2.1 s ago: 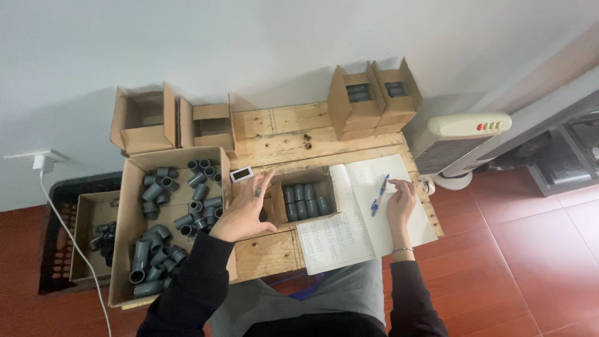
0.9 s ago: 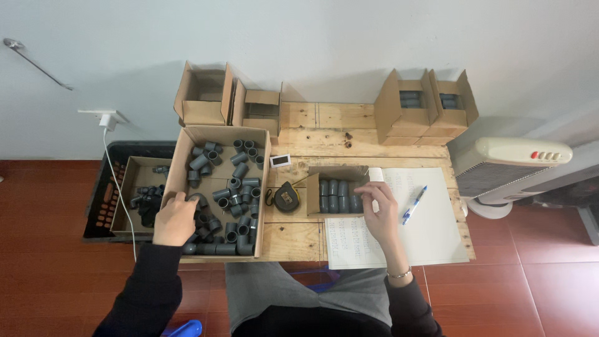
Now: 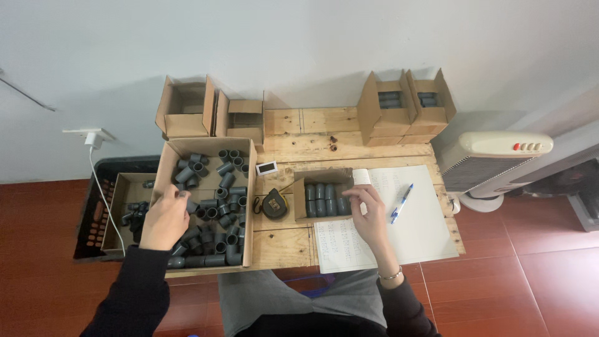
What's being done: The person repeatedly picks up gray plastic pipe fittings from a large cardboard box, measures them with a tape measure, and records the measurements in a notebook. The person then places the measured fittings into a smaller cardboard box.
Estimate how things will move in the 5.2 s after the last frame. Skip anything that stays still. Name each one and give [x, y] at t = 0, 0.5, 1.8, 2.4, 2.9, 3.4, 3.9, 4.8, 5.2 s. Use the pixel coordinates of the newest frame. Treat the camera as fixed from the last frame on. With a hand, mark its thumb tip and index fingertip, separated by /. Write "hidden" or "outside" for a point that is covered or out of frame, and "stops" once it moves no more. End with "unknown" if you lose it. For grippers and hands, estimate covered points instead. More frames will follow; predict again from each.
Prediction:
gray plastic elbow pipe fitting: [185, 199] [291, 193] [335, 165] [333, 167] [333, 168] [333, 167] [333, 167] [336, 162] [336, 161]
black and yellow tape measure: [273, 205] hidden [299, 185] [309, 197] stops
left hand: [183, 213]/[186, 196] [295, 202]/[293, 188] [304, 199]/[306, 171] [315, 211]/[319, 185] [315, 212]/[318, 184] [316, 212]/[318, 183] [316, 212]/[318, 184] [314, 218]/[319, 187] [314, 217]/[318, 187]
right hand: [355, 197]/[343, 194] [297, 203]/[294, 183] [329, 170]/[334, 154] [327, 174]/[331, 157] [326, 174]/[330, 157] [325, 174]/[329, 157] [324, 173]/[330, 156] [332, 166]/[332, 157] [332, 166]/[333, 157]

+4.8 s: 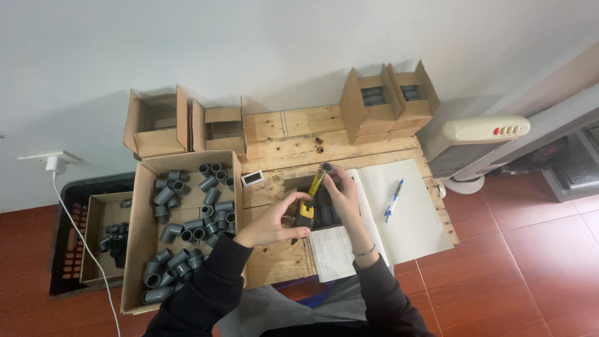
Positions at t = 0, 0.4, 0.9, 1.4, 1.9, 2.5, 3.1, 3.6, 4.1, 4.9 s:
right hand: [323, 174]/[322, 164] [323, 174]/[323, 165] [323, 174]/[322, 166] [334, 169]/[328, 164] [335, 169]/[329, 165] [336, 170]/[329, 165] [335, 169]/[329, 165] [330, 169]/[327, 161] [325, 175]/[326, 161] [323, 178]/[322, 166]

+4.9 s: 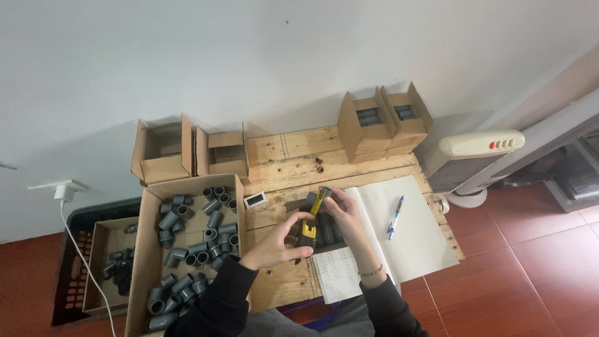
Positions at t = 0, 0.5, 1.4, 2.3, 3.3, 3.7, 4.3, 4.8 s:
right hand: [323, 197]/[322, 186] [322, 196]/[321, 185] [322, 198]/[325, 188] [321, 198]/[325, 188] [344, 187]/[329, 185] [345, 188]/[331, 192] [345, 188]/[331, 192] [340, 189]/[331, 189]

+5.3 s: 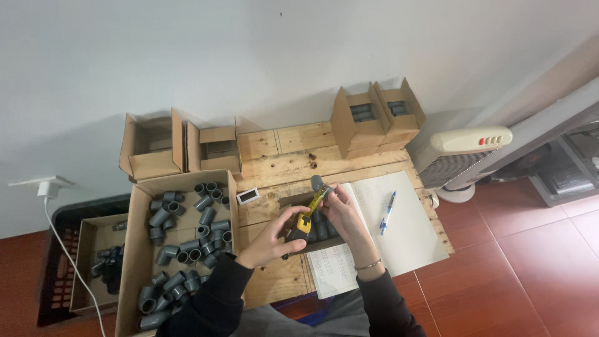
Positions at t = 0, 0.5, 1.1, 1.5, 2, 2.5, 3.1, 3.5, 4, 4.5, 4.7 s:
gray plastic elbow pipe fitting: [320, 185] [320, 186] [325, 187] [327, 187] [318, 190] [328, 205] stops
black and yellow tape measure: [299, 229] [299, 228] [265, 215] [268, 233] [267, 235] [266, 237] stops
blue and white pen: [387, 213] [387, 213] [387, 213] [387, 213] [387, 213] [387, 213] [389, 216] [389, 218] [428, 213] [414, 211] [419, 212]
left hand: [307, 244]/[309, 207] [307, 244]/[309, 209] [272, 228]/[262, 200] [277, 240]/[263, 223] [271, 249]/[263, 225] [291, 266]/[296, 198] [290, 255]/[296, 205] stops
right hand: [329, 193]/[327, 190] [329, 193]/[327, 191] [337, 186]/[324, 176] [333, 195]/[334, 192] [323, 197]/[324, 189] [326, 209]/[333, 208] [375, 197]/[376, 200] [402, 205]/[400, 198] [400, 200]/[394, 201] [391, 205]/[392, 209] [397, 205]/[395, 208]

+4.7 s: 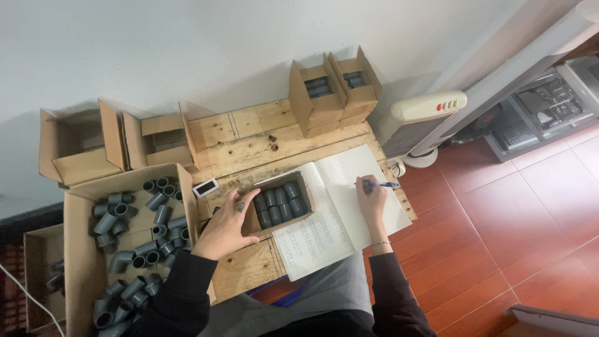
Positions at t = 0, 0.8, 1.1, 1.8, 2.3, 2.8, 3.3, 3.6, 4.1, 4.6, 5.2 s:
blue and white pen: [378, 184] [342, 196] [349, 196] stops
small cardboard box of gray fittings: [277, 204] [277, 204] [277, 204] [277, 204] [276, 203] [277, 205] [279, 205] [278, 208] [278, 146] [277, 122] [277, 113]
left hand: [257, 243]/[257, 191] [256, 245]/[257, 192] [256, 246]/[256, 194] [266, 241]/[243, 219] [259, 226]/[240, 202] [259, 225]/[259, 203] [275, 233]/[260, 202] [270, 236]/[257, 207] [206, 247]/[190, 220] [204, 249]/[192, 225] [206, 247]/[196, 227]
right hand: [359, 179]/[358, 181] [359, 184]/[347, 177] [361, 182]/[348, 177] [334, 200]/[326, 193] [298, 212]/[305, 178] [296, 213]/[291, 195] [296, 229]/[280, 192] [294, 231]/[282, 194] [273, 169]/[293, 143] [263, 139]/[290, 122] [264, 130]/[293, 114]

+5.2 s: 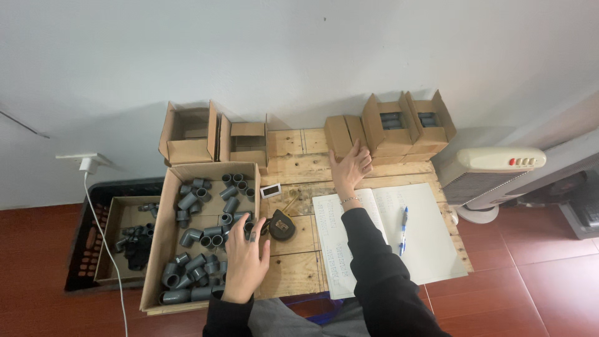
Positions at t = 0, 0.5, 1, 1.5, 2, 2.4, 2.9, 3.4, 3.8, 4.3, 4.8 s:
small empty cardboard box: [244, 141] [244, 141] [254, 142] [307, 139] [339, 219] [339, 221] [339, 228] [339, 224] stops
left hand: [266, 241]/[263, 220] [267, 242]/[264, 223] [266, 243]/[265, 226] [267, 243]/[264, 224] [322, 247]/[313, 230] [339, 236]/[329, 229] [300, 245]/[295, 224] [309, 242]/[306, 219] [257, 239]/[256, 222] [207, 238]/[210, 232] [214, 250]/[215, 233]
right hand: [330, 150]/[360, 140] [301, 151]/[307, 140] [277, 155]/[280, 167] [340, 155]/[341, 171] [361, 193]/[359, 188] [348, 232]/[349, 215] [386, 230]/[381, 222] [385, 226]/[379, 211] [381, 226]/[383, 208] [345, 213]/[344, 192] [336, 213]/[331, 196]

